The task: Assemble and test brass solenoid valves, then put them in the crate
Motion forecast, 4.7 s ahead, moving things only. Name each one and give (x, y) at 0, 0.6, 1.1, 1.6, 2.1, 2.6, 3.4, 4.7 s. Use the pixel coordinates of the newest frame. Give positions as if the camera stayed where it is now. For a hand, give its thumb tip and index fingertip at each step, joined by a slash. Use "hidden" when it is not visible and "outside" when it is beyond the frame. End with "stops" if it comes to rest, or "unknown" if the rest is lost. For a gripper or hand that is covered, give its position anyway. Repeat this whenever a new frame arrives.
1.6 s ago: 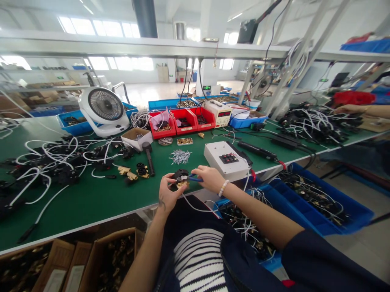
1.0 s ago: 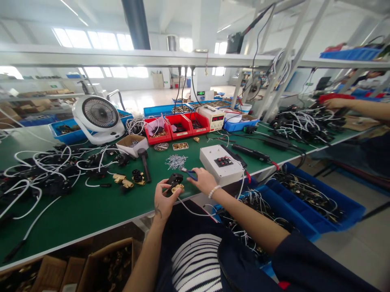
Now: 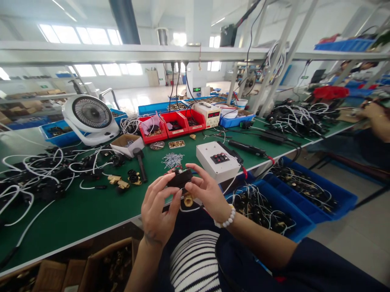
brass valve with black actuator and white cable: (182, 183) (165, 186) (181, 199) (183, 199) (182, 200) (178, 198) (177, 205) (166, 197)
left hand: (179, 193)/(179, 191) (164, 187)/(160, 175) (191, 211)/(171, 183) (187, 202)/(176, 185) (166, 193)/(183, 189) (165, 200)/(167, 186) (155, 195)/(174, 190) (153, 198)/(156, 183)
right hand: (185, 185)/(185, 166) (169, 190)/(166, 166) (203, 149)/(204, 148) (202, 149)/(202, 149) (201, 145)/(203, 149) (200, 143)/(203, 149) (199, 141)/(206, 150) (200, 140)/(206, 150)

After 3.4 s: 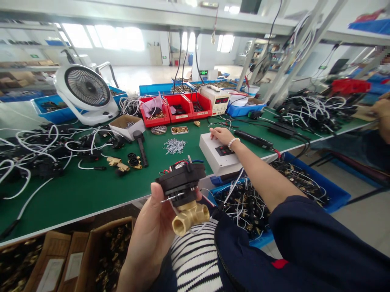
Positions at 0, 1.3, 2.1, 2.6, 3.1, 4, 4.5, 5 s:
brass valve with black actuator and white cable: (183, 192) (171, 183) (159, 169) (145, 163) (151, 165) (160, 169) stops
left hand: (160, 180)/(179, 177) (157, 183)/(160, 168) (160, 172)/(157, 162) (134, 161)/(146, 156) (152, 156)/(152, 156) (152, 167)/(160, 160) stops

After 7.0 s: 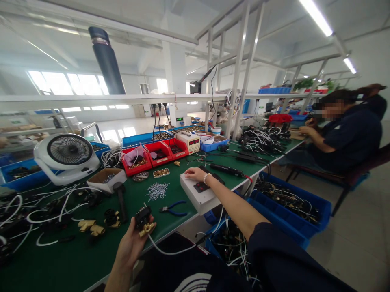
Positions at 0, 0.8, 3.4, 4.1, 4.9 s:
brass valve with black actuator and white cable: (144, 220) (144, 219) (141, 222) (132, 215) (131, 220)
left hand: (135, 220)/(143, 211) (136, 220)/(142, 210) (139, 219)/(144, 211) (114, 215)/(133, 207) (91, 216)/(130, 202)
right hand: (184, 176)/(184, 174) (184, 173)/(185, 173) (183, 170)/(188, 176) stops

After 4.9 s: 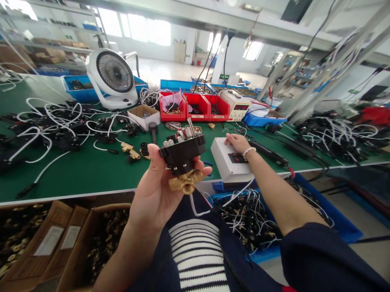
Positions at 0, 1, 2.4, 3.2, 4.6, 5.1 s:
brass valve with black actuator and white cable: (183, 158) (157, 177) (189, 160) (201, 164) (198, 172) (196, 171)
left hand: (147, 138)/(186, 140) (168, 149)/(184, 158) (202, 171)/(171, 138) (185, 155)/(196, 147) (183, 156)/(198, 157) (180, 154)/(196, 157)
right hand: (223, 131)/(225, 143) (224, 130)/(223, 140) (223, 135)/(223, 140) (223, 140)/(223, 141) (222, 132)/(225, 143) (225, 129)/(226, 143)

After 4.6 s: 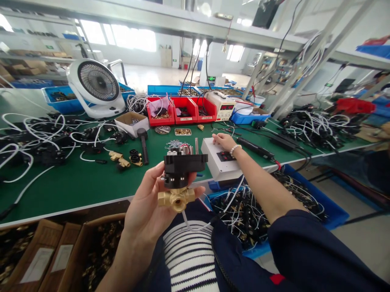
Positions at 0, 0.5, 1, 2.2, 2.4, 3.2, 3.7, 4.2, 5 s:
brass valve with black actuator and white cable: (182, 174) (180, 173) (172, 174) (134, 193) (136, 188) (151, 183) (192, 177) (188, 173) (188, 172)
left hand: (166, 160)/(181, 160) (162, 158)/(179, 159) (162, 161)/(180, 159) (152, 161)/(165, 165) (155, 163)/(162, 162) (150, 165)/(177, 166) (172, 161)/(192, 159) (173, 160)/(183, 153) (168, 160)/(182, 150)
right hand: (209, 133)/(213, 143) (211, 129)/(214, 143) (208, 136)/(213, 142) (207, 140)/(210, 141) (210, 138)/(212, 141) (209, 133)/(212, 139) (209, 134)/(212, 140) (212, 138)/(212, 139) (205, 206)/(200, 202)

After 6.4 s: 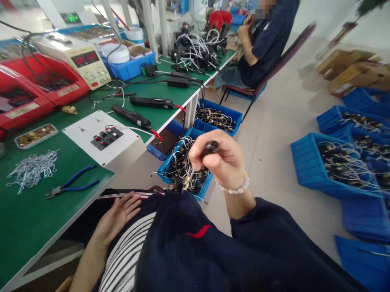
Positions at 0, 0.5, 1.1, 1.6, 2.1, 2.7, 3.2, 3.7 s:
white test lead with black connector: (151, 148) (151, 148) (151, 148) (134, 160) (135, 152) (84, 139) (67, 143) hidden
left hand: (122, 196)/(134, 193) (123, 198)/(132, 195) (125, 199)/(133, 195) (122, 208)/(130, 200) outside outside unknown
right hand: (204, 153)/(192, 152) (216, 137)/(217, 138) (201, 155)/(203, 154) (136, 180)/(139, 177) (134, 174)/(137, 171) (129, 146)/(130, 157) (112, 138)/(110, 140) (55, 234)/(58, 224)

